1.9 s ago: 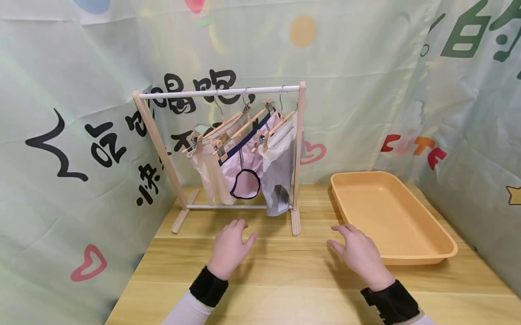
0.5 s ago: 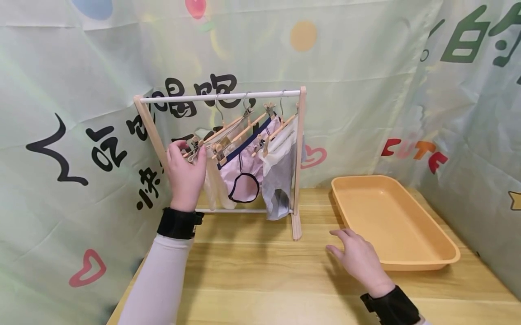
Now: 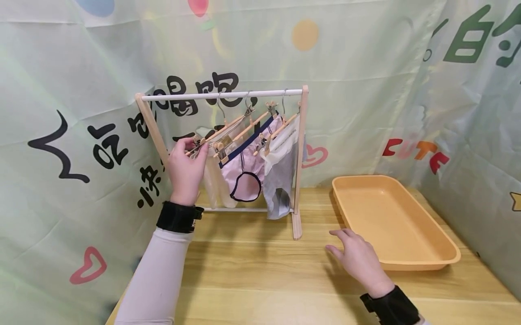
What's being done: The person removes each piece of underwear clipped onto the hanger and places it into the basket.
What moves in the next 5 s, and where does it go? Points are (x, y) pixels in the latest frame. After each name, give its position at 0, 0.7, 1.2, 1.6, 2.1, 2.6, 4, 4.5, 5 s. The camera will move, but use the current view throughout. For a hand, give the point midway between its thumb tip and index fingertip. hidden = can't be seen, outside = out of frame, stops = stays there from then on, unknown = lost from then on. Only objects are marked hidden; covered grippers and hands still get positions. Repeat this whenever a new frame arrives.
wooden clip hanger: (223, 131) (223, 131) (223, 130) (216, 126) (205, 131) (201, 148) (210, 188) (213, 197) (222, 209)
cream underwear: (216, 177) (216, 177) (215, 176) (212, 173) (206, 177) (205, 189) (217, 222) (216, 232) (218, 238)
left hand: (205, 141) (207, 141) (205, 140) (198, 139) (186, 148) (182, 168) (196, 207) (196, 216) (201, 223)

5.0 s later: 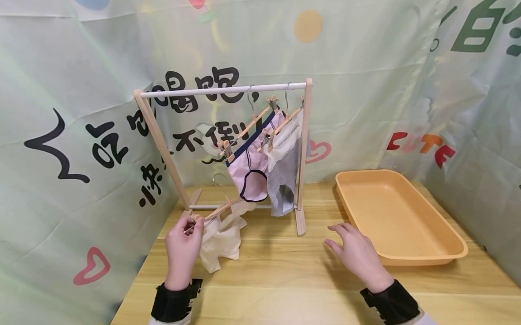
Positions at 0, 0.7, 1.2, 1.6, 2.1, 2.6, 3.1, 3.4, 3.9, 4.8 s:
wooden clip hanger: (225, 208) (248, 229) (261, 238) (273, 239) (282, 234) (290, 234) (291, 231) (291, 229) (290, 227) (289, 224)
cream underwear: (222, 237) (239, 242) (250, 247) (257, 248) (262, 247) (269, 248) (268, 248) (268, 248) (270, 251) (283, 254)
left hand: (204, 222) (218, 236) (231, 241) (243, 239) (252, 233) (261, 231) (261, 228) (258, 226) (255, 225) (249, 223)
right hand: (333, 236) (332, 235) (330, 236) (329, 232) (323, 228) (322, 230) (323, 230) (324, 231) (330, 227) (340, 225)

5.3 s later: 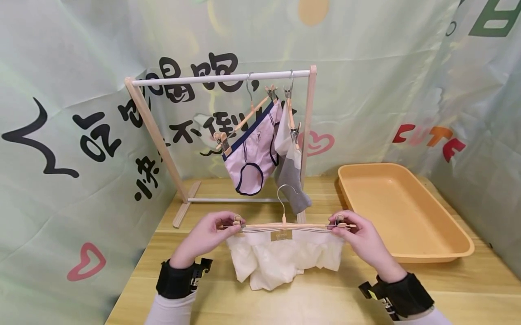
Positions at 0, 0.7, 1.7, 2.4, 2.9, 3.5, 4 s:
left hand: (247, 227) (284, 225) stops
right hand: (336, 226) (329, 230) (326, 228) (324, 224) stops

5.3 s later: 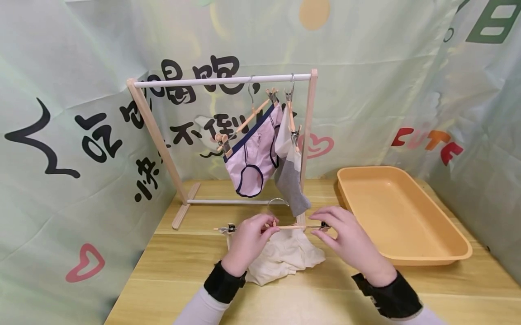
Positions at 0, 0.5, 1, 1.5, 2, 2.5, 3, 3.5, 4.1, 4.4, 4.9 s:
wooden clip hanger: (277, 227) (282, 232) (283, 232) (288, 230) (299, 223) (304, 223) stops
left hand: (283, 228) (289, 235) (290, 234) (280, 221) (262, 216) (266, 219) stops
right hand: (313, 226) (292, 238) (291, 238) (297, 234) (308, 226) (312, 224) stops

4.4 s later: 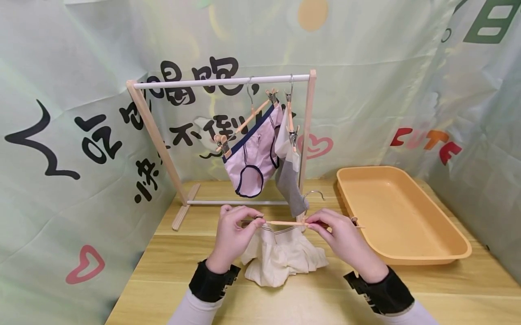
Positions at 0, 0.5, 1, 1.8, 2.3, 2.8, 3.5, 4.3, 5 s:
wooden clip hanger: (304, 223) (303, 223) (302, 223) (305, 221) (306, 220) (306, 221) (303, 215) (280, 194) (243, 177)
left hand: (269, 220) (267, 220) (266, 220) (266, 219) (268, 222) (269, 223) (265, 219) (238, 208) (204, 202)
right hand: (312, 226) (313, 226) (312, 227) (315, 225) (316, 224) (314, 223) (320, 217) (296, 248) (294, 256)

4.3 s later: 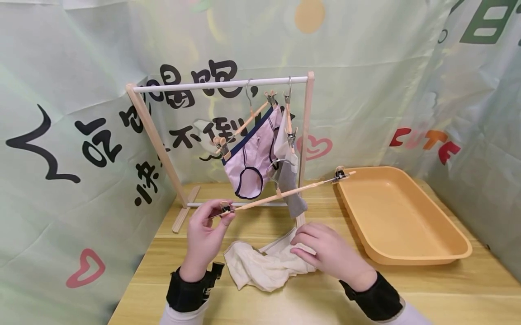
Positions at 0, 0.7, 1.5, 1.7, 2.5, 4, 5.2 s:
wooden clip hanger: (279, 195) (243, 178) (205, 160) (198, 156) (184, 153) (186, 155) (179, 152)
cream underwear: (272, 263) (272, 263) (263, 265) (262, 265) (261, 265) (268, 274) (298, 264)
left hand: (237, 210) (203, 204) (171, 196) (167, 195) (158, 191) (162, 192) (156, 182)
right hand: (296, 249) (294, 257) (283, 260) (278, 263) (278, 271) (293, 266) (319, 247)

